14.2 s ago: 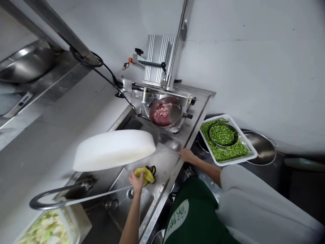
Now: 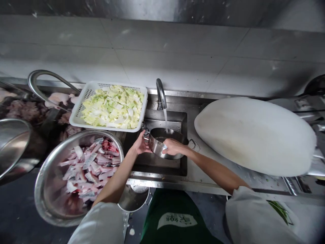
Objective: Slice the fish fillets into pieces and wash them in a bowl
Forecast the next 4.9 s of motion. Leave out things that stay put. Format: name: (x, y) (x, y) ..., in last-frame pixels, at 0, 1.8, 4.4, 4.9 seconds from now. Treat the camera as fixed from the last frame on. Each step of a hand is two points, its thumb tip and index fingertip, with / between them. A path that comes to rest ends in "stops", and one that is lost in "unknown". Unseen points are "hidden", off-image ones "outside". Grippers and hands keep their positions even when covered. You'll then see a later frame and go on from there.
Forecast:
steel pot with two handles: (167, 144) (161, 162) hidden hidden
left hand: (146, 131)/(150, 138) (157, 195)/(146, 177) unknown
right hand: (163, 154)/(167, 152) (156, 163)/(159, 164) unknown

